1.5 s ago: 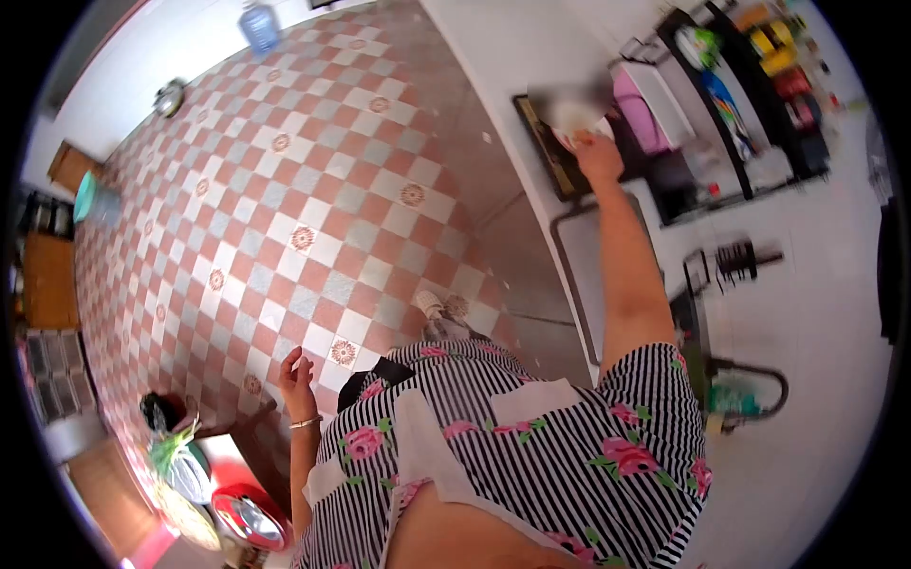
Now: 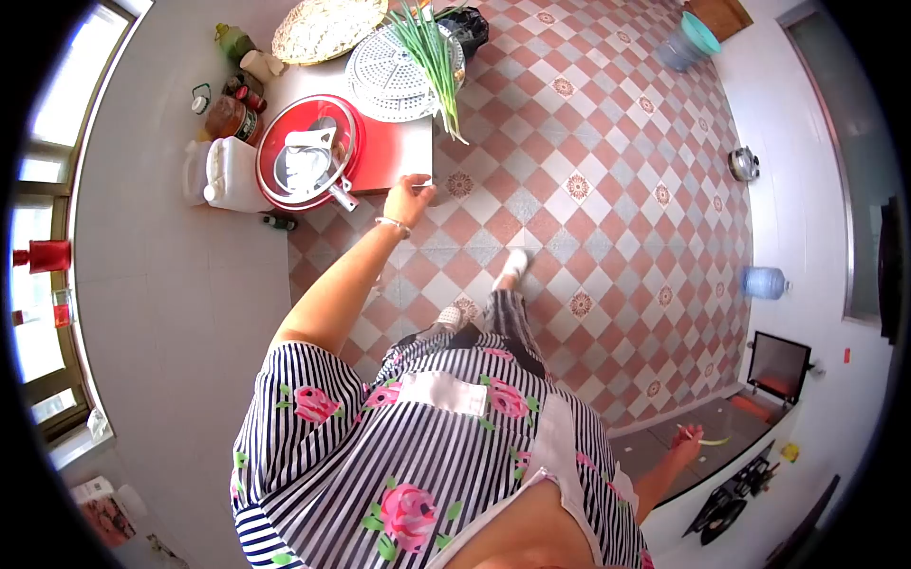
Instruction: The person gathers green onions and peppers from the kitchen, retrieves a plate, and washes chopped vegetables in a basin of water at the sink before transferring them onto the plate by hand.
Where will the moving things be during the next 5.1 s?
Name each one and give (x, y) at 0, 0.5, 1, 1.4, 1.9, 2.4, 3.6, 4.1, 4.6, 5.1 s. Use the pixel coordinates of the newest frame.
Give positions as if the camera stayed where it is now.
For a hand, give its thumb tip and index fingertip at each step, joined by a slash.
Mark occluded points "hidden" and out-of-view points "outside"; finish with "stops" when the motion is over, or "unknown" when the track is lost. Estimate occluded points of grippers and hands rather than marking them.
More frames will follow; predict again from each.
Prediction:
short green onion piece: (710, 441) (602, 80) (468, 65) (446, 53) hidden hidden hidden (448, 43) outside hidden
long green onion: hidden hidden hidden (418, 57) (416, 59) (410, 57) (293, 18) (302, 38) (367, 22) (386, 28)
left hand: (432, 189)/(428, 182) (428, 126)/(420, 125) (421, 97)/(415, 97) (421, 96)/(417, 99) (419, 98)/(413, 97) (392, 103)/(392, 101) (232, 91)/(241, 96) (295, 100)/(297, 98) (381, 78)/(379, 65) (399, 11)/(395, 9)
right hand: (703, 431)/(698, 425) (591, 109)/(587, 117) (456, 102)/(466, 98) (428, 87)/(454, 79) (429, 87)/(446, 92) (429, 79)/(445, 90) (423, 92)/(434, 98) (440, 58)/(437, 67) (375, 9)/(363, 20) (411, 12)/(407, 17)

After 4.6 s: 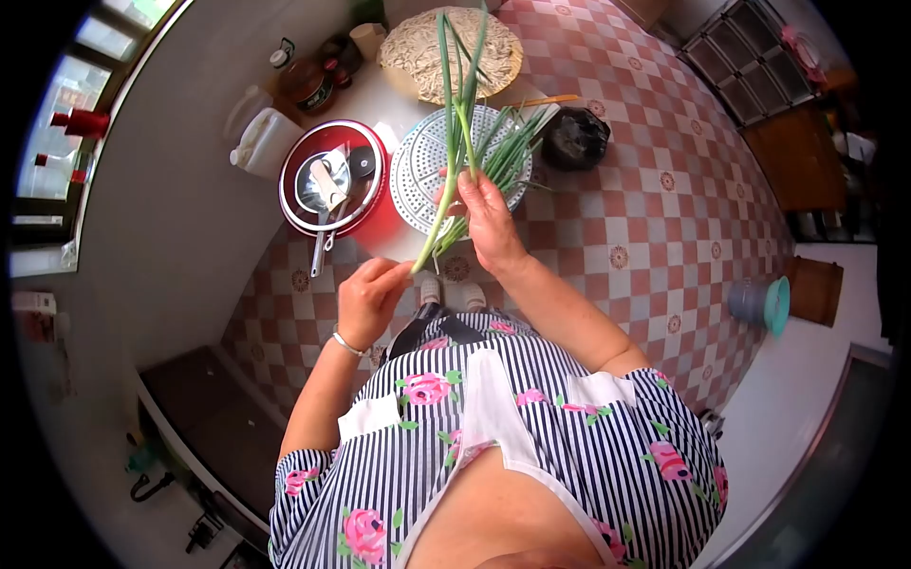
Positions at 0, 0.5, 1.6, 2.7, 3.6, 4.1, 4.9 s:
long green onion: (454, 164) (472, 181) (669, 210) (813, 209) (812, 95) (839, 105) (845, 112)
left hand: (404, 282)/(412, 266) (489, 206)/(492, 185) (667, 236)/(671, 233) (805, 199)/(805, 202) (826, 107)/(824, 106) (851, 115)/(850, 116) (856, 121)/(855, 120)
right hand: (464, 177)/(441, 175) (504, 214)/(498, 207) (681, 236)/(674, 214) (812, 191)/(807, 191) (852, 156)/(851, 154) unknown

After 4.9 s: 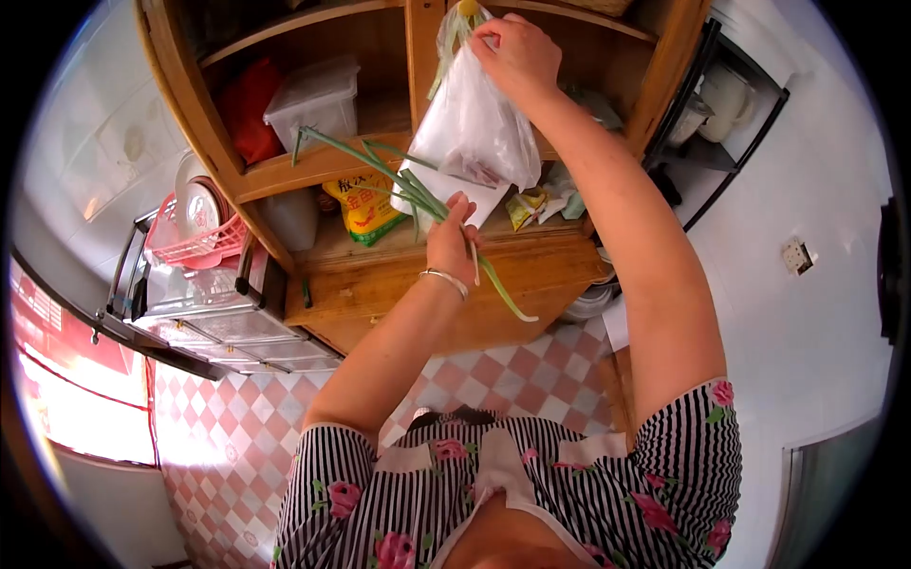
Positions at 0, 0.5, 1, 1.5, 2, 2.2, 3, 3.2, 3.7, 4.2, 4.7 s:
long green onion: (427, 203) (429, 167) (434, 169) (436, 168) (442, 152) (445, 148) (450, 150) (447, 156) (442, 168) (453, 167) (471, 146)
clear plastic bag of dried chilies: (487, 121) (497, 106) (538, 134) (520, 136) (521, 131) (526, 124) (538, 115) (538, 115) (544, 120) (528, 124) (534, 121)
dried red chili peppers: hidden hidden hidden hidden hidden hidden (529, 89) (542, 59) (604, 26) (527, 94) (524, 97)
left hand: (462, 200)/(461, 197) (456, 158)/(465, 168) (469, 168)/(467, 178) (469, 170)/(466, 179) (480, 153)/(477, 165) (483, 147)/(482, 160) (485, 148)/(483, 157) (482, 155)/(479, 159) (480, 167)/(477, 178) (492, 166)/(489, 170) (504, 141)/(507, 149)
right hand: (475, 41)/(485, 36) (523, 12)/(523, 14) (630, 71)/(645, 61) (515, 101)/(504, 99) (500, 132)/(500, 126) (494, 140)/(505, 123) (532, 103)/(523, 95) (553, 70)/(537, 61) (601, 10)/(588, 9) (522, 117)/(532, 116) (528, 129)/(531, 117)

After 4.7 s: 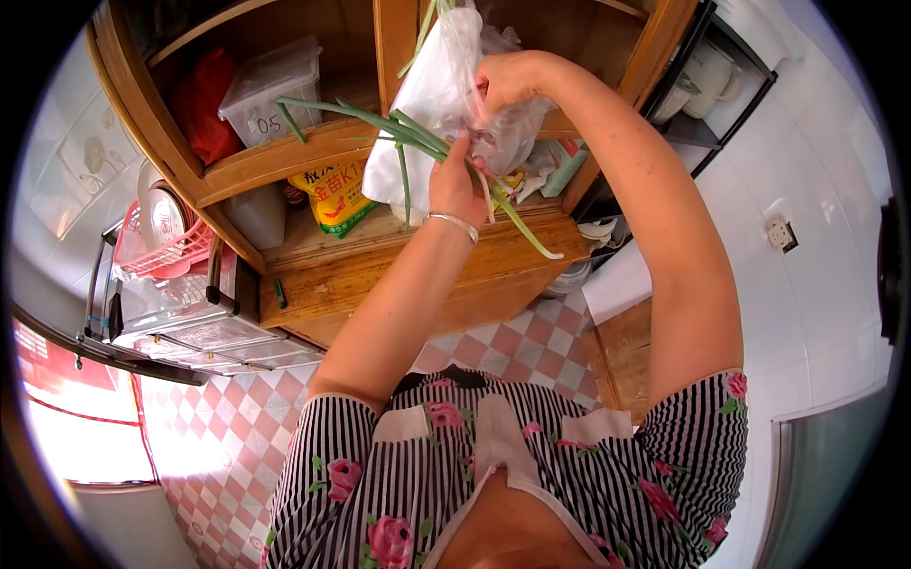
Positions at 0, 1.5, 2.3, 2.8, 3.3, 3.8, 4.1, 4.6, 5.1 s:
long green onion: (428, 144) (411, 165) (398, 265) (306, 323) (267, 300) outside outside outside (361, 27)
clear plastic bag of dried chilies: (491, 114) (517, 110) (498, 129) (492, 112) (459, 100) (460, 86) (454, 90) (485, 112) (468, 113)
dried red chili peppers: (481, 90) (590, 58) (474, 259) (367, 319) hidden hidden hidden hidden hidden
left hand: (462, 136)/(465, 143) (446, 155)/(442, 157) (445, 258)/(450, 251) (351, 309)/(353, 320) (330, 307)/(336, 316) (451, 10)/(443, 4) outside (443, 35)/(438, 11) (368, 78)/(359, 61)
right hand: (485, 123)/(489, 109) (604, 58)/(590, 65) (461, 265)/(460, 263) (584, 127)/(600, 108) (484, 13)/(498, 22) outside outside outside (467, 1)/(465, 7)

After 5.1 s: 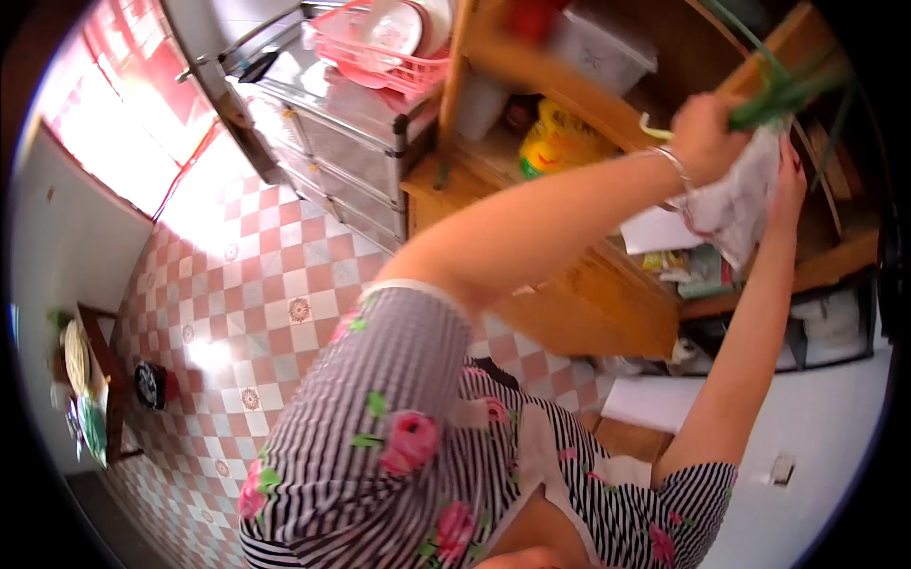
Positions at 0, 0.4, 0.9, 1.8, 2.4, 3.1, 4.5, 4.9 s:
long green onion: (766, 105) (464, 68) (487, 255) (602, 279) (591, 281) (591, 271) stops
clear plastic bag of dried chilies: (736, 196) (708, 163) stops
dried red chili peppers: hidden hidden (504, 275) (571, 292) (607, 302) (611, 296) stops
green and white seasoning packet: hidden hidden hidden (803, 286) (780, 253) (770, 229) (772, 225) (761, 222)
left hand: (745, 132)/(746, 116) (510, 51)/(509, 50) (504, 284)/(516, 281) (610, 313)/(605, 317) (602, 293)/(604, 298) (606, 285)/(603, 292) stops
right hand: (784, 133)/(776, 132) (836, 228)/(818, 215) (526, 283)/(552, 266) (645, 331)/(665, 302) (759, 223)/(763, 221) (768, 233)/(768, 231) (776, 212)/(768, 211) (766, 234)/(771, 233)

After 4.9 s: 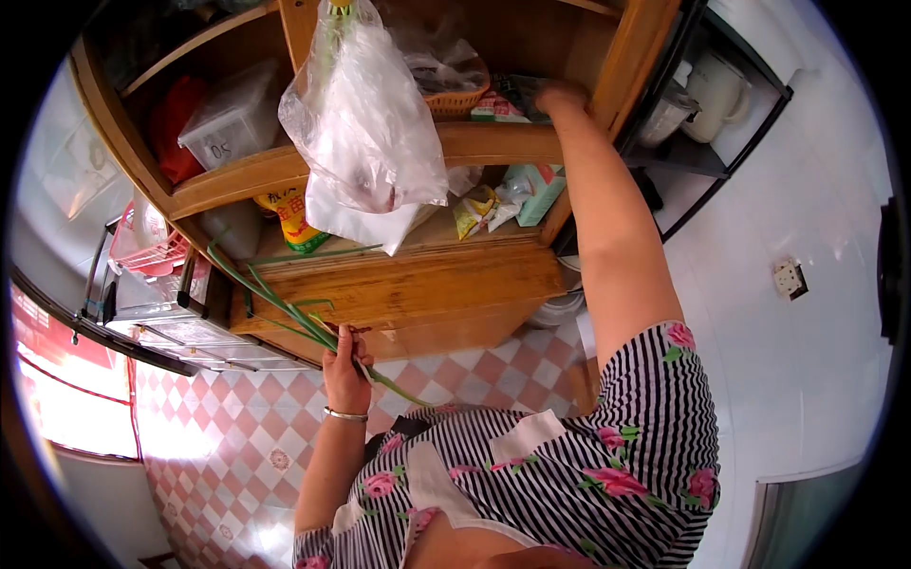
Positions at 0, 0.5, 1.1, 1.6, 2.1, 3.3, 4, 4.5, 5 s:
long green onion: (315, 329) (325, 324) (332, 326) (300, 336) (250, 335) (233, 361) (260, 348) (261, 343) (316, 322)
dried red chili peppers: (359, 330) (367, 334) (369, 343) (333, 355) (280, 348) (263, 370) (290, 361) (290, 352) (344, 336)
green and white seasoning packet: (524, 95) (522, 98) (515, 82) (528, 68) (496, 209) (365, 302) (366, 300) (364, 301) (355, 304)
left hand: (341, 327)/(350, 334) (363, 333)/(366, 335) (371, 345)/(373, 345) (332, 355)/(337, 356) (276, 348)/(283, 349) (260, 370)/(268, 369) (286, 361)/(294, 361) (285, 351)/(291, 355) (339, 329)/(341, 337)
right hand: (541, 99)/(552, 92) (519, 73)/(527, 72) (521, 68)/(523, 65) (552, 52)/(560, 49) (529, 213)/(534, 209) (410, 310)/(414, 308) (395, 301)/(403, 294) (396, 301)/(401, 293) (401, 311)/(400, 300)

